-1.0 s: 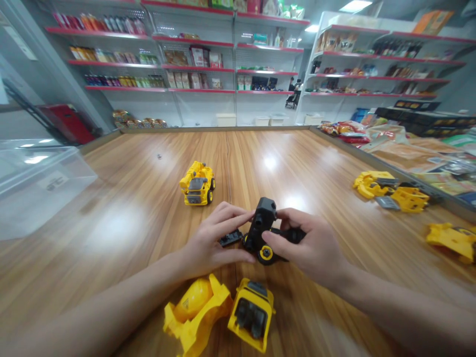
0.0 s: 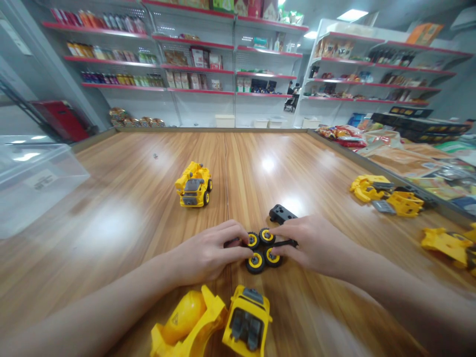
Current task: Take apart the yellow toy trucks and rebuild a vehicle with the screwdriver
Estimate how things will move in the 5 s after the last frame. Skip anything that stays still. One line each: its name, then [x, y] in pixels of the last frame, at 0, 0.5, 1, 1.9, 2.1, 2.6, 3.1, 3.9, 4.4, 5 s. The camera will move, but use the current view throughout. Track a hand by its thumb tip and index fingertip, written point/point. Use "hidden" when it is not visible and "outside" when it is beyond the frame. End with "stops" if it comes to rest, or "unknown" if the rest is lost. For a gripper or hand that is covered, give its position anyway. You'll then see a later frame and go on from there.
black toy truck chassis: [283, 215] [283, 215] [283, 215] [283, 215] [283, 215] [288, 217] [259, 213] [258, 217] stops
black toy screwdriver: [284, 243] [282, 246] [283, 249] [287, 254] [287, 254] [299, 225] [279, 220] [283, 221] [288, 218] [269, 310]
dark gray flat plate: [233, 243] [233, 243] [233, 243] [233, 243] [233, 243] [226, 240] [225, 233] [223, 232] [221, 231] [220, 228]
left hand: [239, 255]/[258, 257] [233, 256]/[259, 260] [236, 260]/[255, 263] [244, 270]/[257, 251] [244, 270]/[257, 252] [230, 240]/[248, 225] [235, 234]/[243, 212] [247, 275]/[253, 221] [235, 231]/[239, 211] [223, 221]/[226, 222]
right hand: [274, 249]/[269, 239] [275, 250]/[270, 245] [272, 256]/[264, 239] [273, 266]/[271, 246] [273, 266]/[269, 246] [292, 222]/[293, 220] [271, 219]/[267, 209] [277, 222]/[266, 209] [282, 217]/[272, 206] [258, 356]/[257, 314]

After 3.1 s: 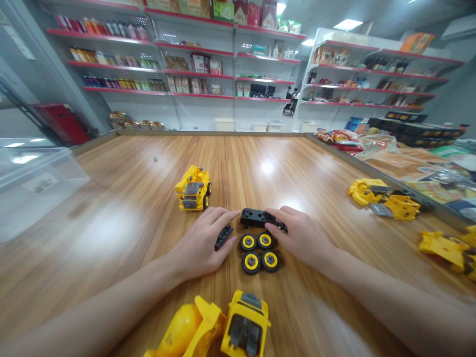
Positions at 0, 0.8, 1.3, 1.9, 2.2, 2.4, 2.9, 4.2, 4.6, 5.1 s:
yellow toy truck cab: [246, 325] [246, 325] [246, 325] [247, 326] [247, 321] [251, 263] [245, 246] [241, 238] [251, 237] [243, 229]
black toy screwdriver: [278, 224] [282, 225] [286, 221] [268, 315] [272, 318] [285, 271] [281, 247] [283, 254] [282, 246] [288, 260]
small gray grille piece: [251, 300] [251, 300] [251, 300] [245, 296] [243, 293] [247, 244] hidden hidden hidden [252, 238]
left hand: [234, 237]/[242, 215] [246, 279]/[252, 225] [234, 235]/[238, 215] [222, 225]/[225, 225] [223, 223]/[225, 223] [224, 225]/[231, 211] [241, 258]/[242, 226] [246, 238]/[246, 232] [240, 252]/[244, 207] [242, 248]/[230, 223]
right hand: [270, 223]/[266, 212] [276, 226]/[265, 213] [280, 221]/[271, 210] outside/[256, 319] [265, 352]/[253, 314] [266, 291]/[256, 258] [260, 244]/[251, 246] [259, 257]/[264, 266] [265, 252]/[271, 271] [275, 234]/[272, 266]

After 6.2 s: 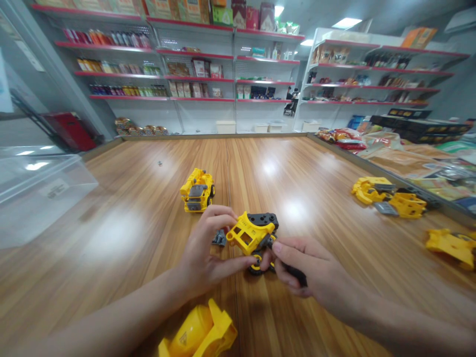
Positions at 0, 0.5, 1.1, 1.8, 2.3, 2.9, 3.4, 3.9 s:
yellow toy truck cab: [249, 234] [251, 250] [250, 249] stops
black toy screwdriver: [290, 268] [293, 260] [288, 256] [288, 256] [288, 257] [291, 255] stops
small gray grille piece: [266, 241] [267, 252] [264, 249] [266, 247] stops
left hand: [248, 258]/[238, 229] [248, 261]/[229, 257] [245, 253]/[228, 253] [246, 253]/[229, 252] [246, 252]/[228, 251] stops
right hand: [272, 243]/[266, 271] [272, 255]/[285, 279] [272, 255]/[280, 268] [272, 252]/[278, 270] [272, 255]/[276, 264] [273, 250]/[281, 269] [271, 251]/[276, 265] [270, 249]/[269, 256]

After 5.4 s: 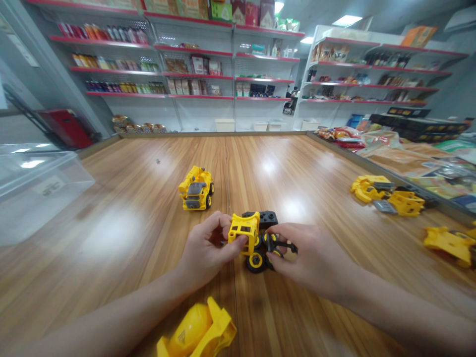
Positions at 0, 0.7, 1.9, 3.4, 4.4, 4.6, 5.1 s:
yellow toy truck cab: [244, 232] [243, 230] [242, 230] [245, 232] [242, 230] [241, 230] [234, 222]
black toy screwdriver: [285, 245] [275, 252] [277, 256] [275, 254] [282, 246] [290, 237] [284, 226]
small gray grille piece: [268, 243] [264, 246] [261, 251] stops
left hand: [244, 236]/[226, 241] [243, 234]/[225, 239] [242, 234]/[226, 239] [244, 231]/[229, 236] [239, 226]/[227, 233] [240, 224]/[227, 232] [232, 217]/[219, 227]
right hand: [275, 252]/[268, 240] [273, 258]/[268, 248] [264, 261]/[266, 252] [265, 257]/[262, 246] [281, 249]/[270, 237] [287, 240]/[283, 239] [279, 224]/[272, 211]

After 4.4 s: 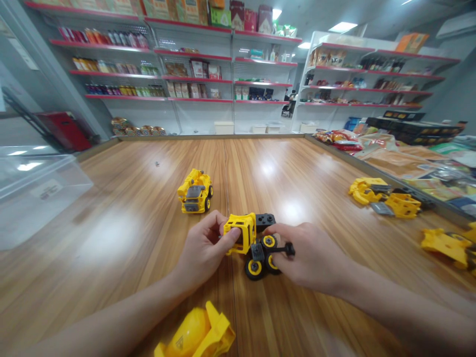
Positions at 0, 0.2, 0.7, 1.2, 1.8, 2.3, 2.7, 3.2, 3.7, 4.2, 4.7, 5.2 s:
yellow toy truck cab: [240, 233] [240, 233] [233, 225] [236, 228] [249, 242] [250, 255] [246, 255] [253, 263] [254, 267] [252, 265] [261, 250] [244, 228]
black toy screwdriver: [281, 249] [289, 240] [283, 228] [284, 229] [284, 245] [282, 263] [285, 258] [284, 250] [279, 244] [282, 239] [287, 233] [298, 225]
gray cab window insert: hidden hidden hidden hidden hidden hidden [253, 241] [262, 247] [263, 256] [262, 257] [273, 243] [277, 224]
left hand: [238, 229]/[226, 236] [239, 227]/[226, 235] [231, 220]/[218, 230] [233, 227]/[221, 234] [244, 250]/[231, 253] [243, 251]/[244, 234] [244, 250]/[250, 236] [244, 257]/[253, 240] [246, 263]/[257, 244] [245, 261]/[257, 244] [249, 269]/[257, 229] [239, 244]/[238, 215]
right hand: [279, 252]/[268, 240] [286, 243]/[281, 242] [277, 227]/[271, 213] [279, 230]/[269, 219] [261, 251]/[262, 242] [258, 277]/[263, 266] [262, 273]/[259, 255] [262, 258]/[271, 269] [256, 258]/[263, 261] [258, 254]/[275, 252] [265, 242]/[273, 247] [282, 218]/[273, 203]

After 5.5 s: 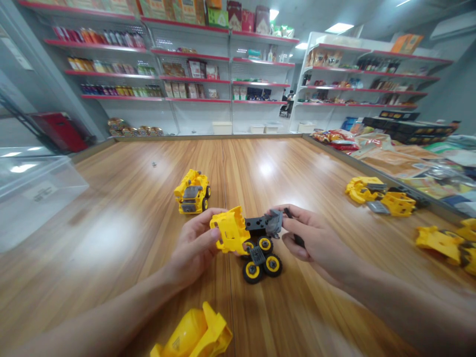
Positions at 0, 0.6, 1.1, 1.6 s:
black toy screwdriver: [294, 228] [289, 225] [290, 236] [281, 239]
gray cab window insert: [273, 223] [271, 228] [265, 235] [258, 234]
left hand: [222, 232]/[233, 219] [210, 219]/[230, 218] stops
right hand: [278, 220]/[271, 217] [276, 228]/[274, 227] [271, 236]/[269, 233] [270, 242]/[266, 236]

